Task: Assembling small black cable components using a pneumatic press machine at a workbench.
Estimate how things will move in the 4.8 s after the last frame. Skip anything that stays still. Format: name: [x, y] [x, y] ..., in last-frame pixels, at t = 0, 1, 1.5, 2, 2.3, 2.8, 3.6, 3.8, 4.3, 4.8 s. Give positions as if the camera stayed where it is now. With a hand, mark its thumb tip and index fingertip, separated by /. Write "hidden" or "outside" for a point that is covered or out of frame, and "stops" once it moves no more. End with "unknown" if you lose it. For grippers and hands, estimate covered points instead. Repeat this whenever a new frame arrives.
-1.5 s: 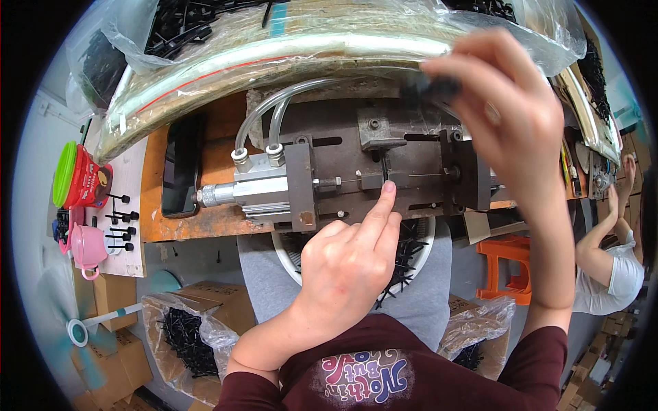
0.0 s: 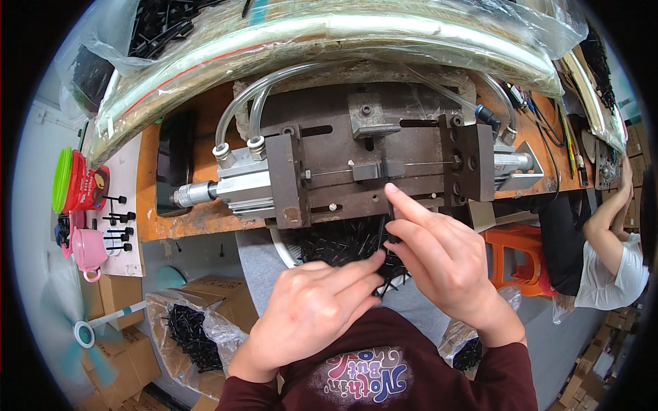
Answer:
black plastic stem with cap: hidden hidden hidden hidden hidden hidden hidden hidden [410, 156] [342, 230]
black plastic stem with cap: hidden hidden hidden hidden hidden hidden hidden hidden [543, 145] [438, 199]
left hand: [374, 301]/[374, 283] [374, 298]/[375, 267] [360, 296]/[363, 277] [356, 295]/[357, 276] [351, 294]/[353, 278] [357, 294]/[359, 281] [355, 300]/[358, 286] [357, 301]/[360, 282] [372, 203]/[354, 95] [350, 301]/[330, 265]
right hand: [397, 245]/[400, 229] [494, 4]/outside outside [509, 7]/outside [496, 13]/outside outside outside outside [567, 149]/[524, 95] [427, 257]/[437, 209]

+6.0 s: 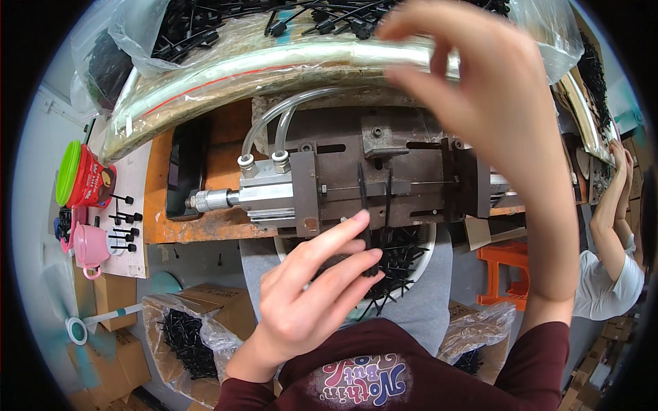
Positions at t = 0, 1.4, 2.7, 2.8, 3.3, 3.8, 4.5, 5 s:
black plastic stem with cap: [364, 206] [388, 193] [385, 197] [386, 193] [387, 188] stops
bunch of black plastic stems: hidden outside [480, 233] [475, 233] [471, 236] [452, 246] stops
black plastic stem with cap: hidden hidden [483, 231] [473, 236] [469, 236] [450, 242] [450, 245] [448, 247]
left hand: [368, 276]/[369, 254] [390, 261]/[390, 241] [381, 257]/[387, 239] [385, 249]/[388, 230] [383, 244]/[384, 225] [378, 244]/[380, 230] stops
right hand: [405, 66]/[399, 36] outside [494, 224]/[484, 211] [484, 227]/[474, 215] [476, 228]/[467, 216] [449, 237]/[445, 232] stops

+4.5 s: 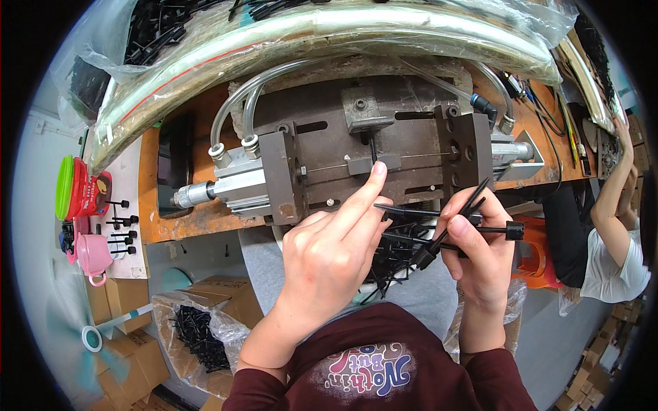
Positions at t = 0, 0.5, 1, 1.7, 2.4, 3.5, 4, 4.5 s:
black plastic stem with cap: [376, 164] [375, 164] [376, 163] [376, 163] [376, 163] [373, 162] [383, 192] hidden
bunch of black plastic stems: [454, 228] [452, 230] [452, 230] [450, 229] [461, 230] [465, 227] [451, 239] [496, 224]
black plastic stem with cap: [450, 226] [448, 228] [447, 229] [448, 229] [458, 228] [465, 226] [449, 229] [376, 172]
left hand: [376, 228]/[377, 210] [376, 228]/[374, 211] [376, 224]/[373, 216] [379, 228]/[377, 209] [380, 225]/[379, 208] [373, 226]/[376, 204] [396, 290]/[413, 273] [378, 236]/[377, 214]
right hand: [448, 219]/[445, 213] [446, 221]/[443, 215] [445, 222]/[443, 216] [443, 223]/[440, 217] [458, 223]/[455, 215] [471, 217]/[463, 206] [435, 241]/[436, 224] [500, 222]/[501, 206]

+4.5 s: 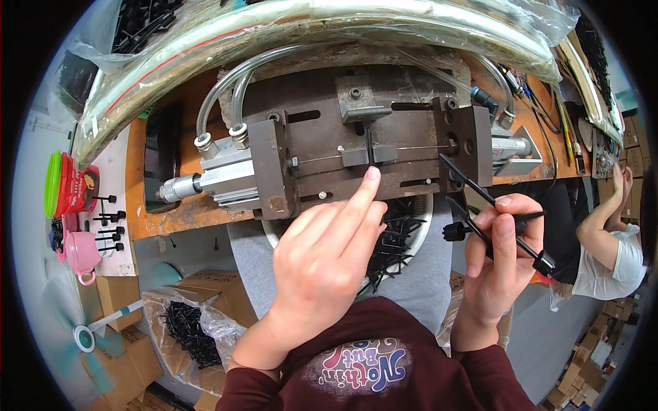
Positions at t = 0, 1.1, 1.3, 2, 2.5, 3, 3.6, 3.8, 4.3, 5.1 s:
bunch of black plastic stems: [496, 221] [510, 202] [507, 203] [476, 212] [439, 218] [488, 244] [477, 249] [466, 250] [427, 260] hidden
black plastic stem with cap: [488, 224] [377, 207] [372, 169] [373, 169] hidden hidden hidden hidden hidden hidden
black plastic stem with cap: hidden hidden hidden hidden [421, 210] [372, 177] [371, 156] [372, 155] [373, 167] hidden
black plastic stem with cap: hidden hidden hidden hidden hidden [469, 223] [467, 214] [456, 221] [422, 238] [370, 163]
black plastic stem with cap: hidden hidden hidden hidden hidden [497, 276] [490, 275] [478, 279] [437, 278] [468, 259]
left hand: [373, 230]/[372, 208] [384, 281]/[378, 257] [379, 232]/[377, 210] [415, 269]/[430, 244] [401, 256]/[416, 242] [370, 244]/[381, 215] [375, 224]/[377, 196] [373, 224]/[375, 199] [409, 284]/[413, 245] [368, 235]/[371, 205]
right hand: [501, 219]/[501, 202] [530, 205]/[519, 177] [521, 207]/[514, 180] [467, 208]/[477, 184] [430, 223]/[436, 200] [479, 244]/[499, 215] [427, 251]/[470, 249] [435, 261]/[447, 248] [407, 279]/[411, 259] [390, 309]/[468, 238]

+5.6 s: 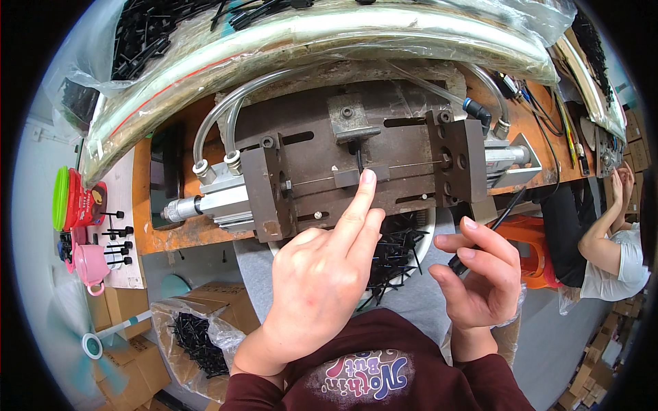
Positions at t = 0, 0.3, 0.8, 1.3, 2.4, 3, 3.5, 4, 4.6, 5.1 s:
white plastic basket of black parts: [372, 251] [372, 251] [372, 251] [372, 251] [372, 251] [372, 251] [372, 251] [342, 253] [345, 249] [352, 239]
black plastic stem with cap: [488, 231] [475, 225] [418, 201] [367, 174] hidden hidden hidden hidden hidden hidden
left hand: [366, 242]/[370, 217] [366, 241]/[370, 216] [365, 254]/[371, 228] [368, 326]/[366, 300] [328, 308]/[329, 281] [361, 273]/[356, 225] [335, 272]/[324, 229] [353, 300]/[346, 294] [325, 294]/[323, 289] [347, 297]/[346, 298]
right hand: [417, 273]/[462, 249] [413, 267]/[455, 243] [394, 251]/[410, 231] [368, 240]/[370, 226] [408, 280]/[407, 252] [391, 258]/[390, 208] [380, 233]/[384, 191] [395, 288]/[392, 270] [363, 315]/[352, 309] [376, 304]/[363, 283]

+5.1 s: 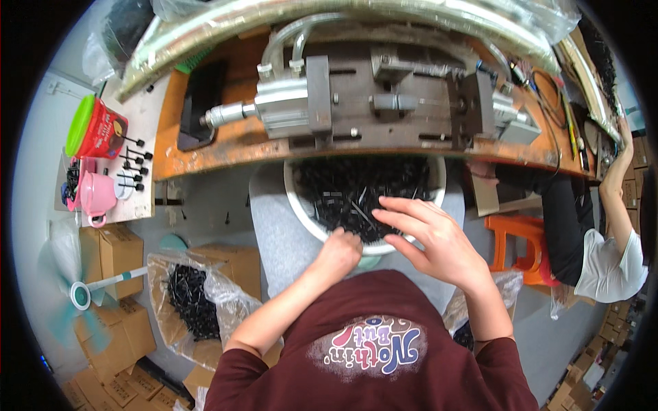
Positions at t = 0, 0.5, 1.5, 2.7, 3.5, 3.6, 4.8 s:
white plastic basket of black parts: [365, 195] [376, 183] stops
bunch of black plastic stems: hidden hidden outside [494, 147] [466, 164] [467, 163] [494, 146]
left hand: [353, 253]/[352, 254] [368, 100]/[368, 80] outside [396, 164]/[400, 140] [407, 223]/[433, 193] [408, 223]/[431, 192] [409, 193]/[411, 157]
right hand: [392, 240]/[382, 216] outside outside [504, 130]/[490, 128] [470, 145]/[451, 140] [471, 144]/[451, 138] [488, 141]/[481, 129]

